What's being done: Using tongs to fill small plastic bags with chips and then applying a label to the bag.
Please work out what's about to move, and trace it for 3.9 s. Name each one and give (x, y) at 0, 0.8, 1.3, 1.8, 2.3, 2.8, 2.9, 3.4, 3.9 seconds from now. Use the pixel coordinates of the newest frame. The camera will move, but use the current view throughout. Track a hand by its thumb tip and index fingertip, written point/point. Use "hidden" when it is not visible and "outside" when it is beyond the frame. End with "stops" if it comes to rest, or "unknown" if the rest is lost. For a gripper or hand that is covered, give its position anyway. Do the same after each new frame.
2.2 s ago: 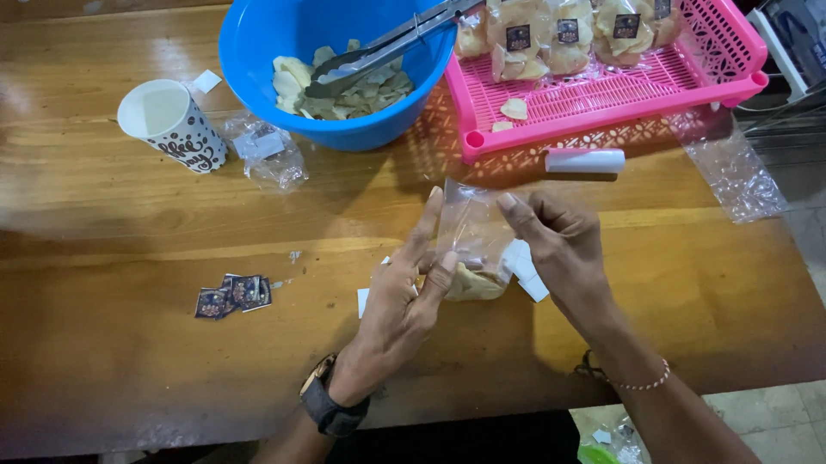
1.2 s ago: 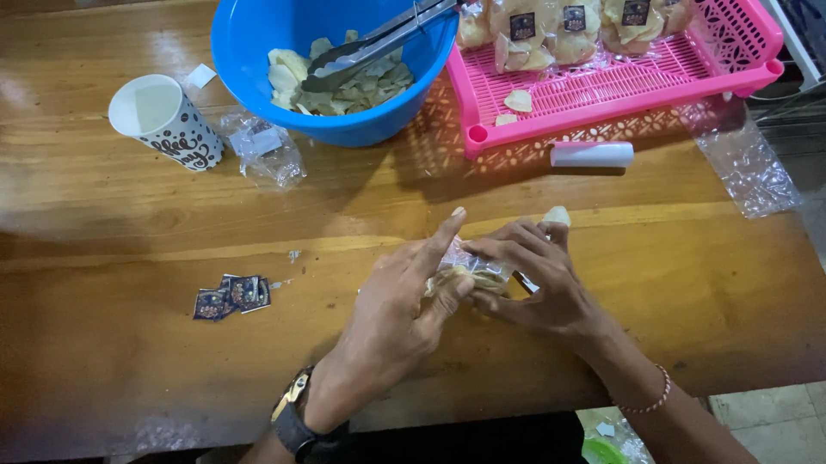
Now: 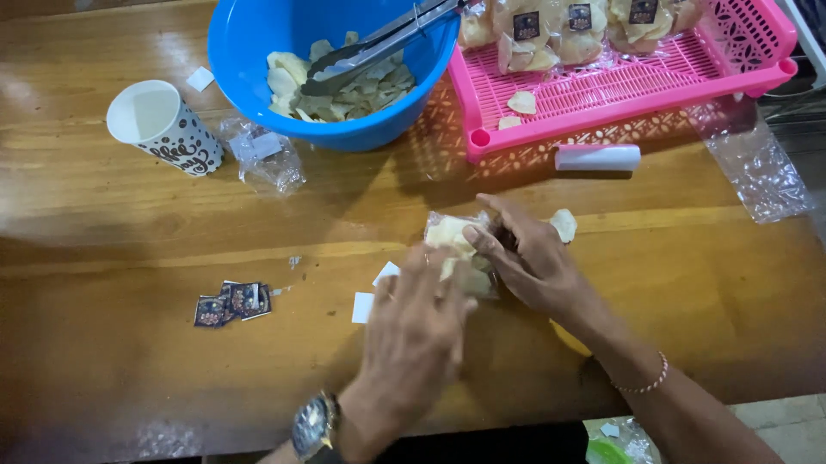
dark square label sticker: hidden hidden hidden (206, 308) (167, 310) (400, 280) (415, 271) (439, 266) (445, 257)
left hand: (467, 297)/(460, 253) (456, 327)/(460, 295) (306, 320)/(323, 311) (204, 323)/(203, 309) (158, 314)/(160, 319) (390, 316)/(390, 300) (407, 319)/(413, 299) (431, 280)/(435, 268) (444, 278)/(444, 259)
right hand: (472, 233)/(479, 194) (474, 251)/(467, 225) (491, 243)/(488, 212) (490, 253)/(479, 235) (491, 247)/(484, 229) (415, 289)/(404, 299) (426, 285)/(421, 299) (449, 274)/(445, 262) (458, 263)/(464, 240)

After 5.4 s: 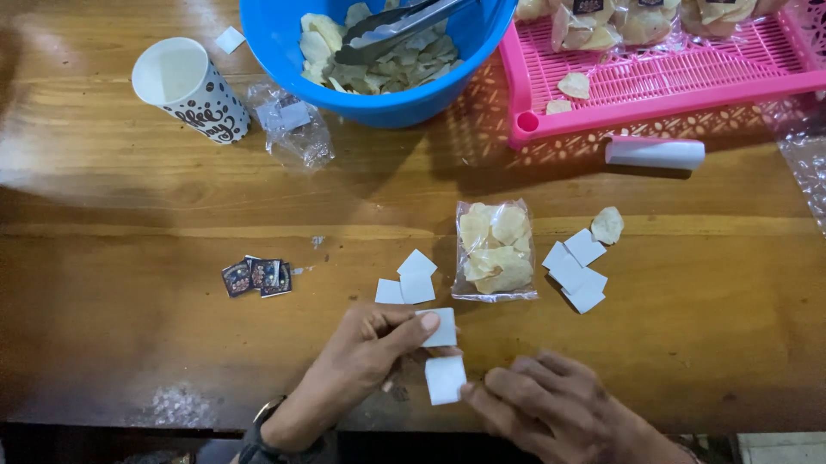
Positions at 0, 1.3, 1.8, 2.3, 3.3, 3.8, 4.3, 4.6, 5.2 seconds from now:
dark square label sticker: (445, 379) (494, 246) stops
white square sticker backing: (438, 327) (435, 322) (457, 326) (576, 284) (577, 264) stops
small bunch of white backing papers: (408, 281) (408, 281) (408, 281) (408, 281) (417, 313) (501, 362) (503, 358) (572, 338) (592, 319)
left hand: (438, 318)/(431, 359) (435, 322)/(420, 355) (454, 336)/(454, 349) (489, 343)/(482, 322) (407, 345)/(420, 309) (509, 400)/(503, 366) (514, 453)/(486, 369) (586, 439)/(553, 340) (589, 422)/(583, 341)
right hand: (487, 409)/(474, 390) (507, 246)/(512, 212) (489, 323)/(474, 291) (592, 291)/(587, 296) (607, 256)/(613, 231) (623, 255)/(625, 234) (629, 256)/(634, 232) (639, 252)/(643, 229) (670, 236)/(665, 220)

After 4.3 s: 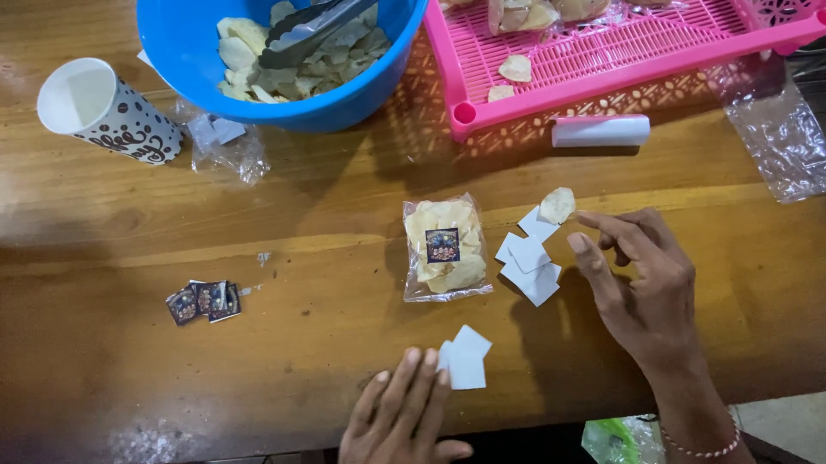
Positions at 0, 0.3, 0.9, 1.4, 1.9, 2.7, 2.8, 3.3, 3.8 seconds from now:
small clear bag of chips: (444, 247) (444, 247) (444, 247) (442, 256) (441, 241) outside outside outside outside
dark square label sticker: (443, 245) (443, 245) (443, 245) (440, 253) (435, 260) outside (454, 3) outside outside
small bunch of white backing papers: (462, 358) (531, 330) (550, 309) stops
left hand: (476, 456)/(446, 371) (549, 432)/(511, 334) (552, 413)/(541, 332) (422, 221)/(389, 168) (415, 210)/(418, 169) (387, 199)/(395, 164) (390, 202)/(398, 166) (402, 212)/(412, 183) (430, 236)/(443, 209)
right hand: (577, 242)/(583, 217) (586, 237)/(590, 213) (616, 218)/(612, 201) (473, 243)/(490, 197) (466, 250)/(470, 232) outside outside (728, 32)/(757, 23) (751, 126)/(779, 122)

